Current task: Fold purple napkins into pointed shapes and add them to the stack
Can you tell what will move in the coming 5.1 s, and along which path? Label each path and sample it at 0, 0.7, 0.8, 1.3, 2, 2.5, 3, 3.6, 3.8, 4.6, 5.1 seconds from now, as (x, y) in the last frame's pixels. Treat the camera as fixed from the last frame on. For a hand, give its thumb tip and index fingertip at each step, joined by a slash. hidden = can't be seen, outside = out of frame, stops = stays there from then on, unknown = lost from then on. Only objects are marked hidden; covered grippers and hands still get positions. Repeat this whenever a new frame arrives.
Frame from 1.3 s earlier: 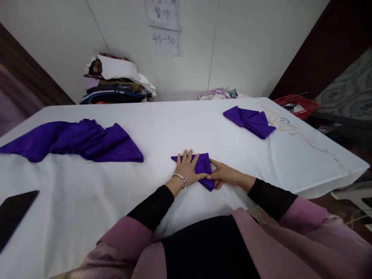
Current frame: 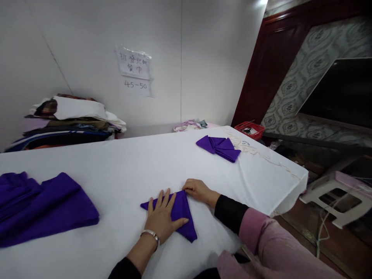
right hand: (185, 191)/(182, 193) (187, 190)/(184, 194) (187, 191)/(184, 194) (187, 191)/(184, 194) (187, 187)/(185, 182) (186, 189)/(186, 178) (177, 218)/(177, 194) (178, 236)/(180, 199) unknown

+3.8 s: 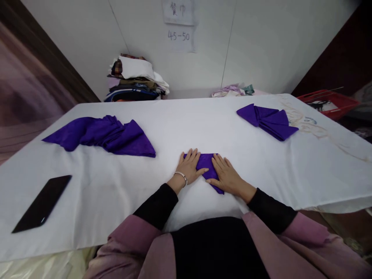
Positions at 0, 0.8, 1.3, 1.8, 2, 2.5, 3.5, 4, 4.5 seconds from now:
left hand: (206, 168)/(201, 153) (182, 155)/(186, 155) (182, 154)/(186, 155) (181, 153)/(184, 154) (177, 154)/(180, 154) (182, 155)/(184, 156) (188, 153)/(188, 151) stops

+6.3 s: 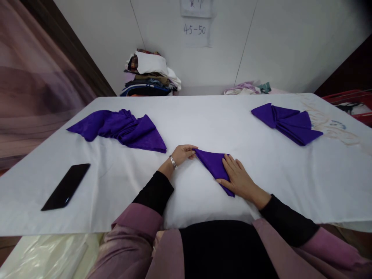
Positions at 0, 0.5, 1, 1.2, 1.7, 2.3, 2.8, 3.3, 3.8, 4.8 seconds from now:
left hand: (196, 153)/(198, 149) (195, 152)/(197, 149) (196, 152)/(198, 149) (195, 152)/(197, 149) (196, 150)/(198, 149) (195, 152)/(196, 153) (189, 150)/(191, 150) (210, 169)/(204, 152) (196, 147)/(196, 145) (209, 158)/(208, 154)

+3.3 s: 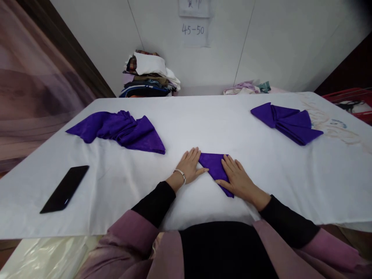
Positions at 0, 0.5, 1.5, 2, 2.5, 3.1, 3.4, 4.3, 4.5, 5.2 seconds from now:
purple triangular folded napkin: (216, 167) (216, 167) (211, 168) (197, 162) stops
left hand: (209, 170)/(203, 153) (195, 148)/(195, 146) (209, 159)/(207, 155) (191, 156)/(193, 147) (207, 166)/(206, 155) (207, 168)/(208, 157) stops
right hand: (217, 181)/(220, 159) (217, 181)/(220, 159) (219, 183)/(209, 158) (221, 171)/(217, 157) (229, 172)/(224, 160) (225, 166)/(218, 165) (227, 168)/(221, 160) (226, 163)/(220, 160) (227, 166)/(222, 158) (224, 166)/(218, 162)

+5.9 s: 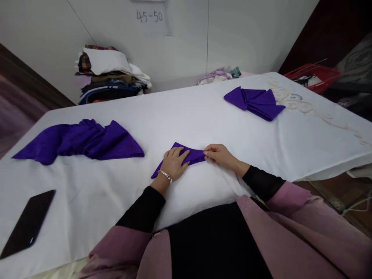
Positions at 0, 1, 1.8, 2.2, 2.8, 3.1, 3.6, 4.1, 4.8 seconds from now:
left hand: (188, 162)/(189, 151) (188, 161)/(189, 151) (191, 161)/(191, 151) (192, 161)/(190, 152) (199, 155)/(200, 151) (200, 154)/(200, 153) (201, 155)/(201, 154) (204, 159)/(203, 153) (201, 158)/(204, 155)

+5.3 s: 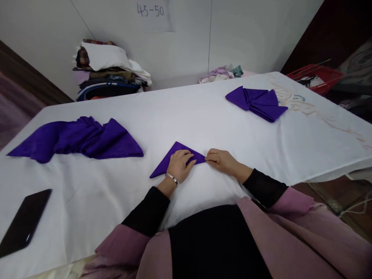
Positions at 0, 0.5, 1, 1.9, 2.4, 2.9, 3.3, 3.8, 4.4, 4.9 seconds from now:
left hand: (195, 160)/(195, 156) (190, 163)/(201, 158) (191, 163)/(200, 158) (192, 162)/(199, 158) (194, 162)/(200, 158) (205, 159)/(199, 156) (205, 159)/(199, 156) (204, 158)/(199, 157) (199, 161)/(203, 154) (203, 167)/(205, 158)
right hand: (207, 160)/(204, 163) (217, 156)/(213, 157) (206, 160)/(204, 159) (208, 157)/(206, 159) (210, 158)/(205, 158) (209, 155)/(205, 157) (210, 157)/(205, 157) (207, 157)/(204, 157) (212, 158)/(208, 160) (221, 150)/(214, 147)

